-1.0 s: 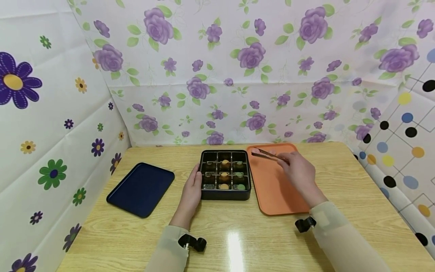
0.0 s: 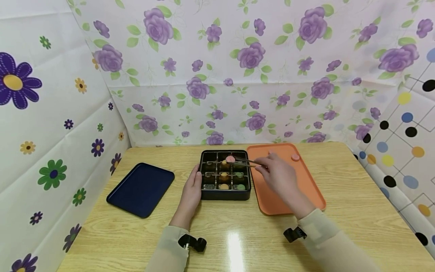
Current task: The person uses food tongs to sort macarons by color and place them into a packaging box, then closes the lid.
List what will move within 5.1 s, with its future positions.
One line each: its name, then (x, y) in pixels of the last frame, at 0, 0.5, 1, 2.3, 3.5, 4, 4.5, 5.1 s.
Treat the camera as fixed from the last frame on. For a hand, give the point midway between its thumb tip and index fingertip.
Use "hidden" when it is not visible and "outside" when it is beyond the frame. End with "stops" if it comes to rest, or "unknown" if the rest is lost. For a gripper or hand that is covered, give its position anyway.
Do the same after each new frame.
metal food tongs: (247, 163) (234, 170) (229, 178) (229, 176) (283, 156) (288, 155) stops
pink macaron: (230, 159) (217, 169) (211, 178) (209, 187) stops
right hand: (251, 164) (239, 172) (233, 177) (238, 176) (283, 158) (289, 157) stops

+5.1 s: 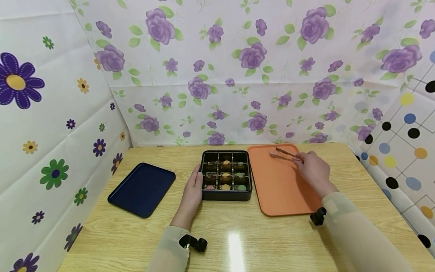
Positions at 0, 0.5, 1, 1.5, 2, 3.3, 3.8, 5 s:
metal food tongs: (290, 156) (289, 157) (289, 157) (288, 156) (284, 154) (254, 158) (243, 161) (229, 167)
pink macaron: (274, 153) (274, 152) (274, 152) (272, 151) (267, 149) (236, 154) (225, 158) (211, 166)
right hand: (291, 159) (289, 160) (289, 160) (288, 159) (286, 157) (258, 159) (248, 162) (233, 168)

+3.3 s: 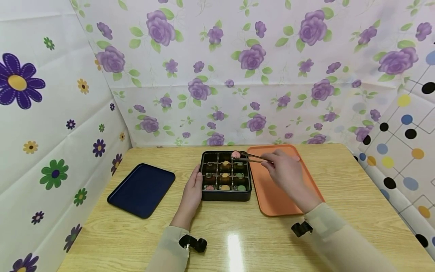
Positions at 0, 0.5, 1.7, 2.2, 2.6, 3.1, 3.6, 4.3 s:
metal food tongs: (254, 158) (243, 162) (229, 167) (228, 167) (230, 167) (246, 162) (261, 160) (286, 158)
pink macaron: (236, 155) (225, 159) (211, 167) (210, 174) stops
right hand: (257, 159) (247, 162) (232, 168) (232, 170) (234, 168) (248, 164) (263, 162) (287, 162)

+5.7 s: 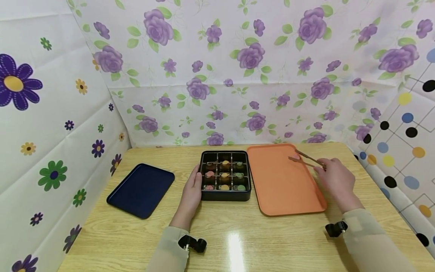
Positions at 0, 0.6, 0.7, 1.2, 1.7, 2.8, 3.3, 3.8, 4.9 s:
metal food tongs: (310, 162) (310, 163) (310, 163) (310, 164) (308, 164) (277, 156) (259, 155) (245, 156) (229, 156)
pink macaron: (295, 158) (295, 158) (295, 158) (294, 159) (291, 159) (260, 153) (242, 153) (228, 154) (211, 156)
right hand: (311, 164) (311, 167) (311, 167) (310, 168) (309, 168) (280, 159) (262, 158) (248, 157) (231, 157)

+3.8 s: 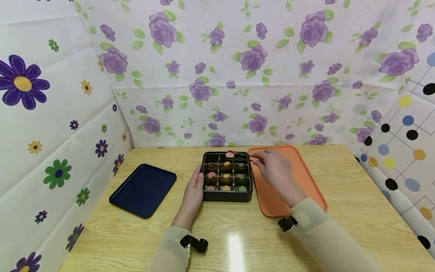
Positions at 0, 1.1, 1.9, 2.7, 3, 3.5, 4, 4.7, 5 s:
metal food tongs: (247, 157) (231, 157) (229, 157) (228, 158) (230, 158) (240, 158) (256, 159) (281, 160) (292, 162)
pink macaron: (230, 155) (213, 157) (212, 157) (211, 164) stops
right hand: (249, 158) (232, 158) (230, 159) (230, 159) (232, 159) (242, 160) (256, 161) (281, 164) (293, 166)

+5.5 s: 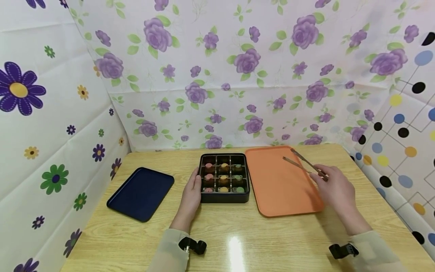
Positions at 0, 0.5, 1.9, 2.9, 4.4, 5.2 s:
metal food tongs: (306, 165) (321, 165) (339, 173) (339, 175) (345, 182) (345, 182)
right hand: (306, 169) (322, 171) (342, 178) (341, 179) (289, 165) (242, 176)

